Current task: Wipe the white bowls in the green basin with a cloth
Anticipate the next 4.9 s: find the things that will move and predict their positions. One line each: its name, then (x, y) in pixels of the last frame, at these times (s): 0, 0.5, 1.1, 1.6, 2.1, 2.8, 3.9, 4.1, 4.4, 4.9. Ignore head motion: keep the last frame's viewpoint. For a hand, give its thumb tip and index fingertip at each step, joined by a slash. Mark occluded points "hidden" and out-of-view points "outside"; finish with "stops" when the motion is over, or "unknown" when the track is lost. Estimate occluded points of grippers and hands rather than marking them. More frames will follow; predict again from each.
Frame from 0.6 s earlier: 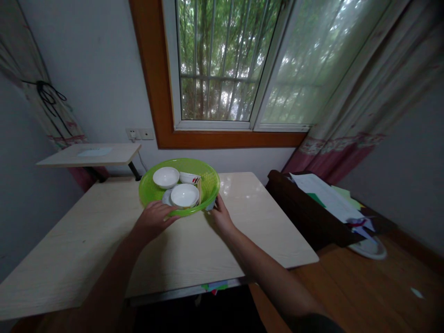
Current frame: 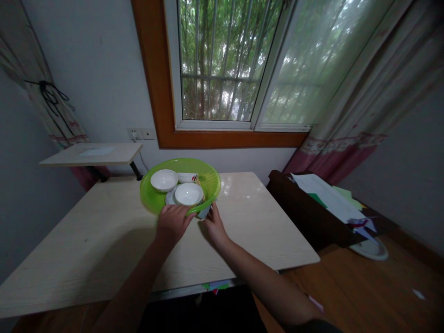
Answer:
left hand: (194, 214)/(190, 210) (177, 216)/(175, 211) (176, 217)/(173, 211) (192, 215)/(188, 213) (177, 218)/(176, 213) (174, 219)/(174, 212) (174, 219)/(175, 213) (183, 218)/(182, 213) (190, 216)/(190, 211) (174, 219)/(174, 213)
right hand: (203, 223)/(208, 198) (206, 214)/(212, 193) (206, 215)/(210, 193) (200, 226)/(207, 200) unknown

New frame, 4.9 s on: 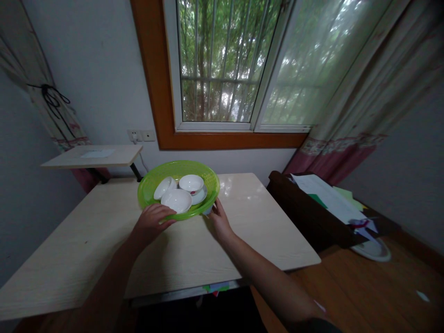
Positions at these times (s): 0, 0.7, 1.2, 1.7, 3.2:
small grey-blue cloth: (208, 211) (211, 206) (199, 218) (210, 208) hidden
left hand: (175, 221)/(174, 214) (172, 221)/(175, 211) (191, 217)/(191, 210) (177, 219)/(177, 214) (176, 211)/(176, 212)
right hand: (205, 214)/(211, 194) (207, 211)/(211, 191) (198, 232)/(206, 202) (207, 214)/(212, 193) unknown

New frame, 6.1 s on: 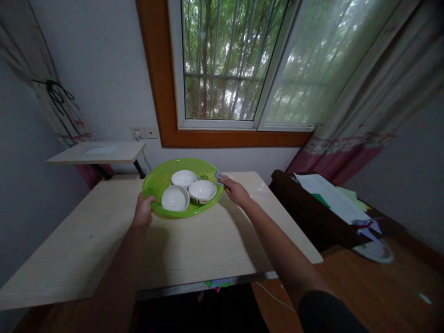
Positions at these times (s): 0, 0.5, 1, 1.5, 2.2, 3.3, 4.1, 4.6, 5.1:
small grey-blue cloth: (219, 177) (218, 188) (227, 184) (227, 196) (218, 183) (222, 182) (218, 195) (217, 201) (222, 181)
right hand: (224, 188)/(214, 182) (227, 205)/(216, 192) (228, 191)/(219, 185) (229, 195)/(228, 188) (221, 189)/(215, 187) (219, 187)/(218, 191) (214, 198)/(217, 208) (217, 210)/(213, 210) (222, 186)/(219, 187)

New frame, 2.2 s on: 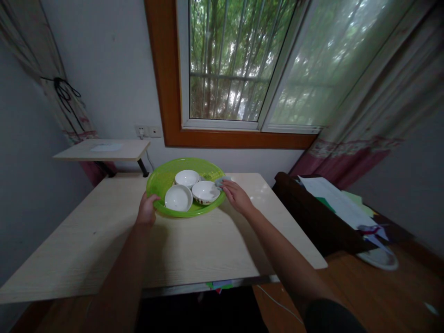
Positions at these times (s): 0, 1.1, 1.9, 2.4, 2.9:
small grey-blue cloth: (221, 183) (225, 183) (221, 195) (220, 202) (225, 182)
right hand: (224, 190)/(218, 187) (223, 188)/(221, 192) (217, 198)/(220, 209) (220, 211)/(216, 211) (226, 187)/(222, 188)

